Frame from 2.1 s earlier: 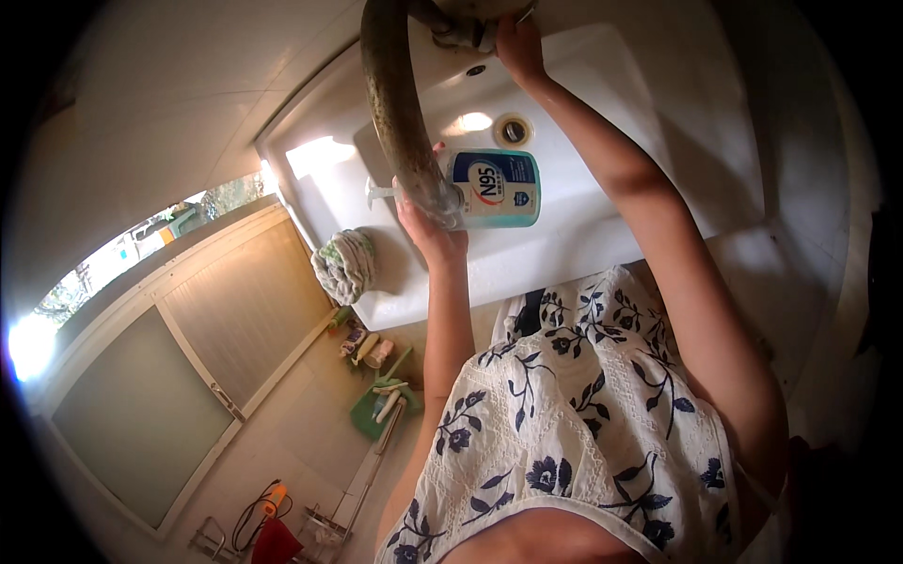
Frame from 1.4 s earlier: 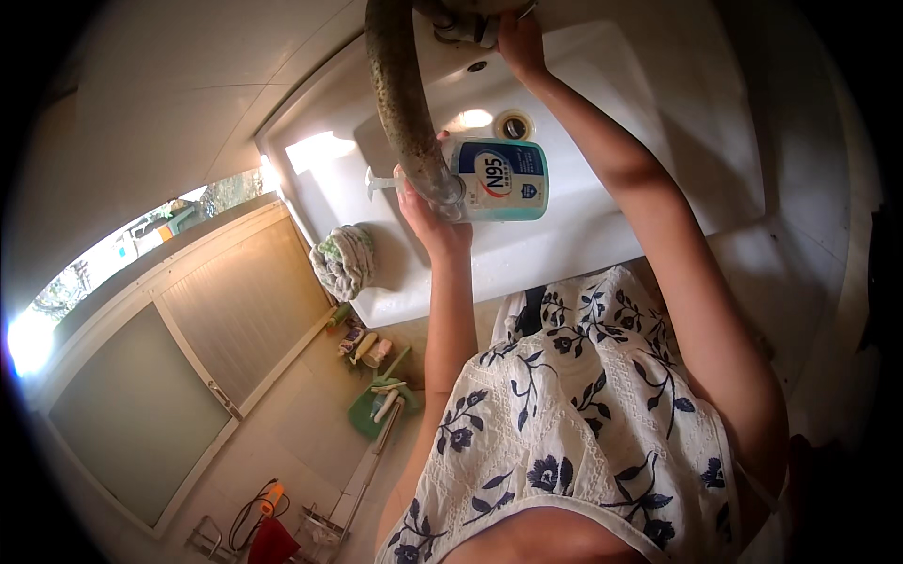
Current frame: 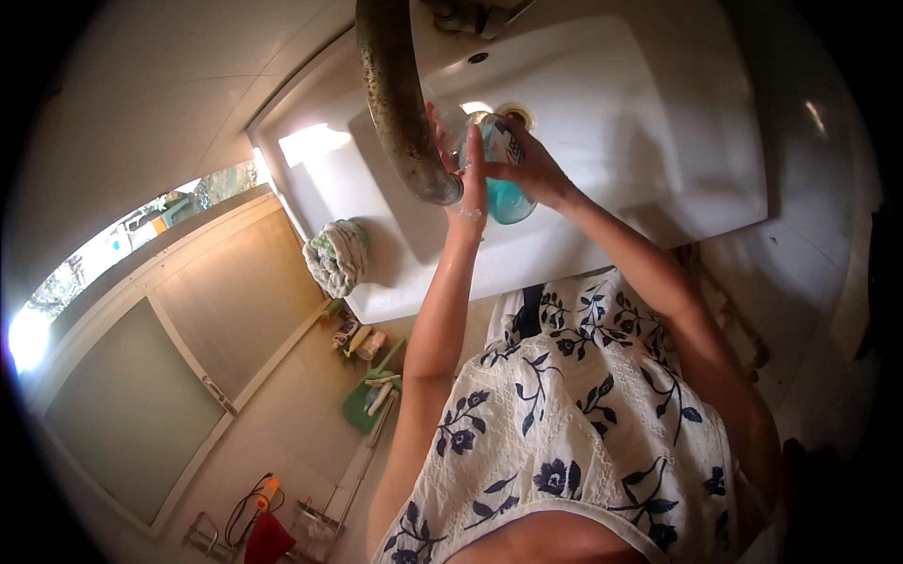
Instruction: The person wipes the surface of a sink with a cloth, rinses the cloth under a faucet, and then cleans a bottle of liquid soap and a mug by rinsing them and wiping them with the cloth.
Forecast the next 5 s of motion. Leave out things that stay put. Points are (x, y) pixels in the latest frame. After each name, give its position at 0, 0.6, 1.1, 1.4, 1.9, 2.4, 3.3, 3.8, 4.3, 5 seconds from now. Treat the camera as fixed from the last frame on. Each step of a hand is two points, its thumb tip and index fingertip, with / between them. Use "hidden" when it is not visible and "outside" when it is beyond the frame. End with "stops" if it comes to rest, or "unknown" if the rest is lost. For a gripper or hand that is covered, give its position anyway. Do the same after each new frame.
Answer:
blue liquid soap pump bottle: (499, 169) (499, 185) (487, 151) (497, 145) (487, 125) (457, 171) (460, 184) (458, 154) (437, 133) (411, 144)
left hand: (464, 127)/(433, 104) (474, 103)/(472, 90) (472, 157)/(454, 122) (456, 106)/(456, 85) (494, 149)/(459, 119) (436, 169)/(436, 143) (494, 195)/(415, 161) (427, 160)/(432, 127) (411, 151)/(432, 110) (360, 173)/(381, 118)
right hand: (476, 168)/(484, 119) (517, 154)/(487, 142) (500, 148)/(490, 105) (502, 146)/(493, 108) (483, 124)/(485, 95) (417, 120)/(406, 72) (433, 183)/(434, 167) (481, 101)/(447, 94) (481, 88)/(470, 76) (510, 68)/(448, 59)

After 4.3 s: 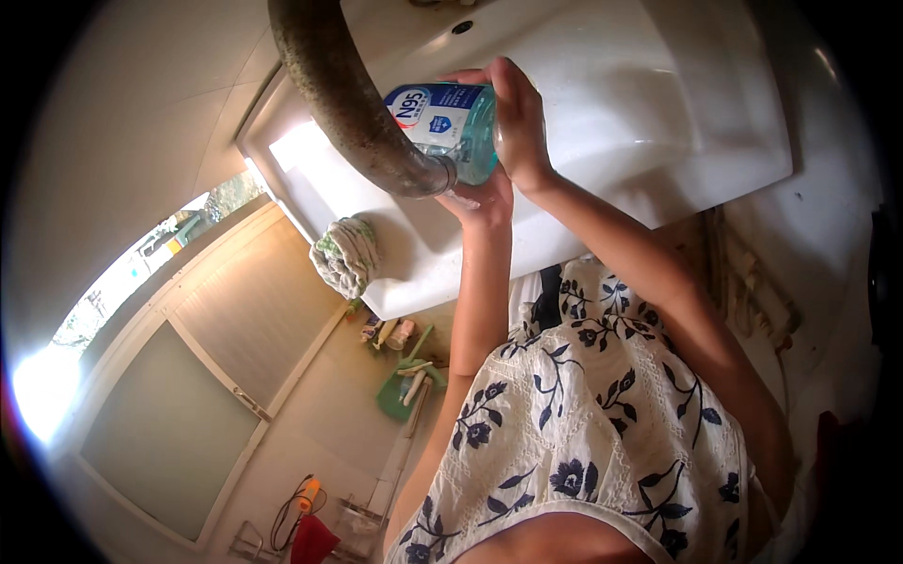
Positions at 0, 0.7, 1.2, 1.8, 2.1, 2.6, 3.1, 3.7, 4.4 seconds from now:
blue liquid soap pump bottle: (435, 130) (410, 143) (489, 134) (492, 113) (496, 118) (485, 126) (489, 145) (474, 162) (483, 148)
left hand: (409, 151)/(428, 105) (360, 179)/(376, 119) (437, 118)/(457, 97) (544, 163)/(451, 85) (448, 120)/(447, 95) (439, 107)/(449, 99) (495, 153)/(441, 119) (506, 171)/(444, 141) (504, 175)/(435, 134)
right hand: (473, 79)/(462, 66) (502, 53)/(437, 51) (483, 72)/(456, 81) (525, 46)/(486, 65) (527, 63)/(510, 75) (462, 107)/(484, 69) (468, 112)/(466, 100) (449, 162)/(447, 113) (476, 155)/(477, 106)

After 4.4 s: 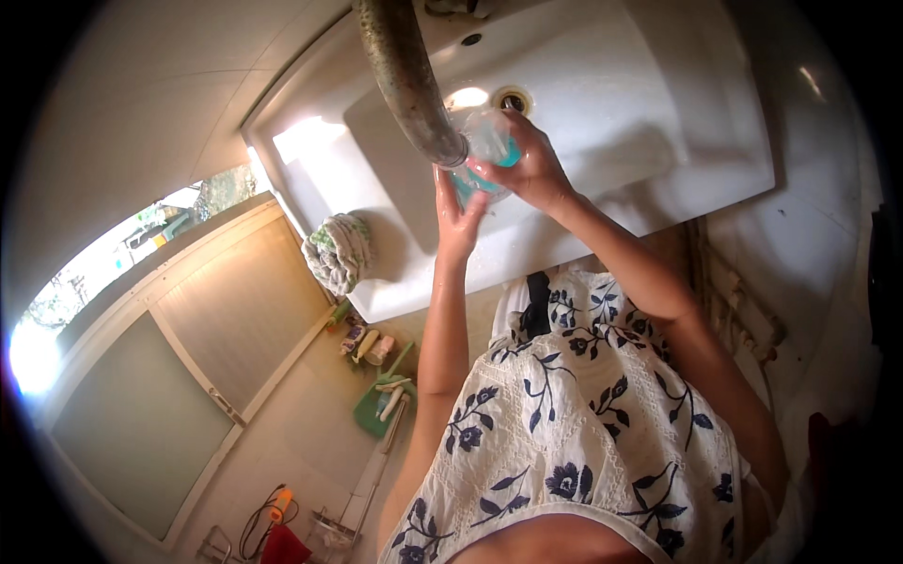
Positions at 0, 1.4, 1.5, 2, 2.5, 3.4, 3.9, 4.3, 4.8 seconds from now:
blue liquid soap pump bottle: (484, 155) (454, 180) (449, 182) (498, 153) (494, 157) (479, 167) (430, 152) (469, 132) (458, 128)
left hand: (503, 182)/(438, 139) (472, 179)/(419, 147) (472, 179)/(416, 150) (513, 158)/(492, 110) (426, 141)/(438, 134) (468, 196)/(417, 152) (379, 170)/(414, 116) (404, 164)/(455, 107) (387, 149)/(438, 95)
right hand: (477, 162)/(481, 115) (445, 160)/(463, 110) (440, 168)/(458, 117) (496, 117)/(489, 115) (546, 111)/(508, 90) (494, 114)/(440, 112) (464, 180)/(455, 121) (491, 185)/(493, 87) (509, 114)/(488, 78)

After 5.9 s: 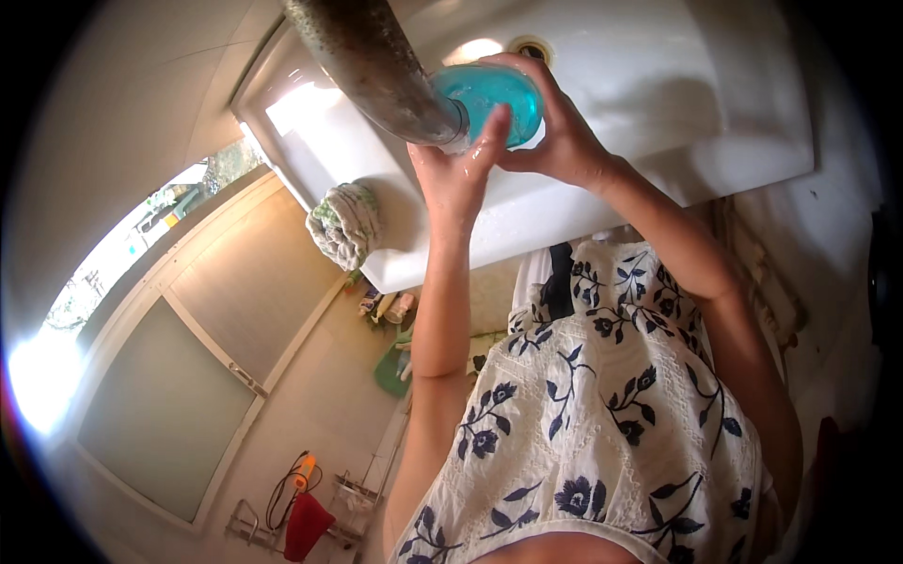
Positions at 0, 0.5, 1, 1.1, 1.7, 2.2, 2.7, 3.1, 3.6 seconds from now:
blue liquid soap pump bottle: (483, 107) (487, 92) (499, 113) (494, 109) (479, 115) (500, 125) (477, 95) (480, 96) (493, 107)
left hand: (494, 103)/(462, 81) (515, 71)/(494, 27) (527, 145)/(465, 72) (530, 141)/(449, 69) (516, 125)/(452, 83) (542, 169)/(462, 89) (397, 118)/(412, 75) (399, 59)/(423, 52) (363, 96)/(456, 29)
right hand: (487, 152)/(490, 61) (477, 127)/(485, 53) (519, 178)/(490, 56) (489, 127)/(476, 62) (424, 58)/(437, 57) (492, 54)/(464, 73) (497, 61)/(475, 32) (505, 121)/(478, 24) (513, 146)/(483, 56)

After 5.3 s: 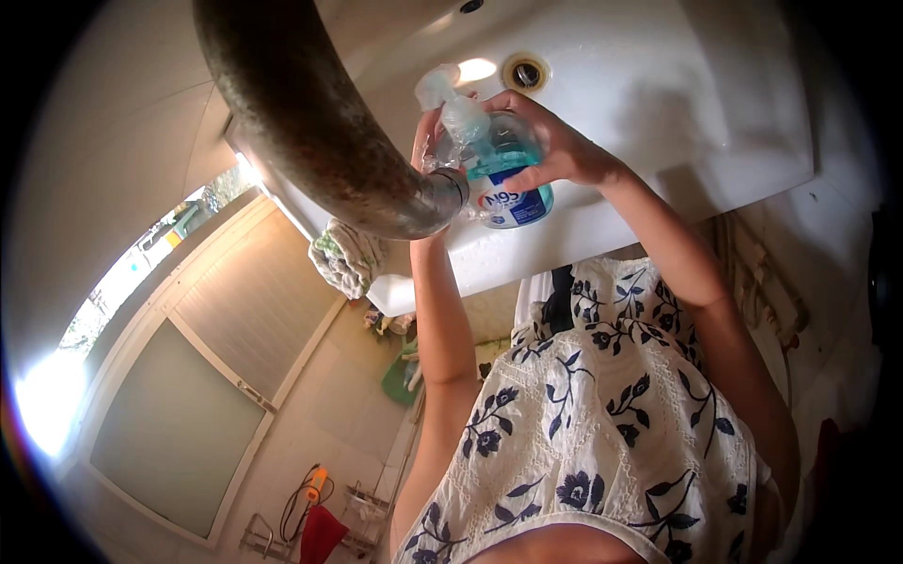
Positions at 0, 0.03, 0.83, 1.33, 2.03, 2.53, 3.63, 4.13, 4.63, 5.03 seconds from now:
blue liquid soap pump bottle: (497, 169) (499, 167) (330, 116) (309, 89) (297, 84) (285, 76) (267, 205) stops
mug with red interior: hidden hidden hidden hidden hidden hidden (683, 132) (683, 132) (688, 134) (697, 146)
left hand: (482, 158)/(442, 96) (484, 158)/(442, 103) (343, 129)/(284, 120) (318, 104)/(272, 101) (242, 98)/(268, 64) (228, 97)/(243, 64) (338, 94)/(332, 74) (576, 103)/(589, 91) (514, 91)/(522, 81) (557, 116)/(565, 104)
right hand: (513, 190)/(480, 114) (508, 186)/(479, 112) (477, 114)/(466, 123) (477, 100)/(471, 109) (333, 77)/(331, 34) (362, 114)/(356, 93) (639, 192)/(639, 187) (663, 147)/(679, 143) (680, 147)/(682, 148) (682, 161)/(686, 155)

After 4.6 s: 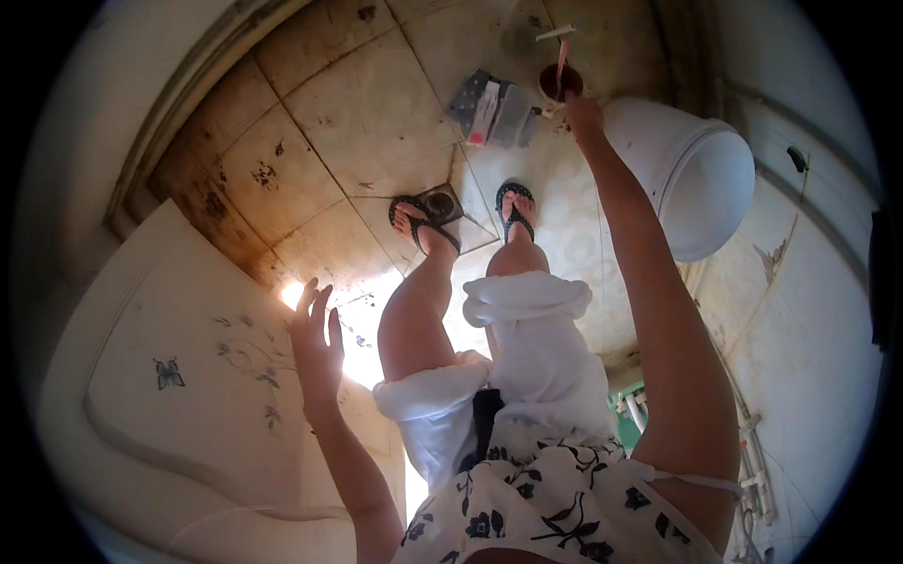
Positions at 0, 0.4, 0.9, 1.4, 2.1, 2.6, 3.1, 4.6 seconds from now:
mug with red interior: (560, 83) (587, 101) outside outside outside outside outside outside
pink and white toothbrush: (562, 63) (591, 76) outside hidden outside (450, 271) (427, 341) (427, 341)
left hand: (333, 308)/(329, 287) (377, 323)/(369, 297) (473, 446)/(451, 424) (382, 537)/(359, 515) (370, 524)/(347, 515) (338, 500)/(309, 489) (321, 509)/(299, 495) (328, 551)/(314, 528)
right hand: (571, 101)/(573, 99) (590, 125)/(586, 115) (539, 525)/(536, 542) unknown

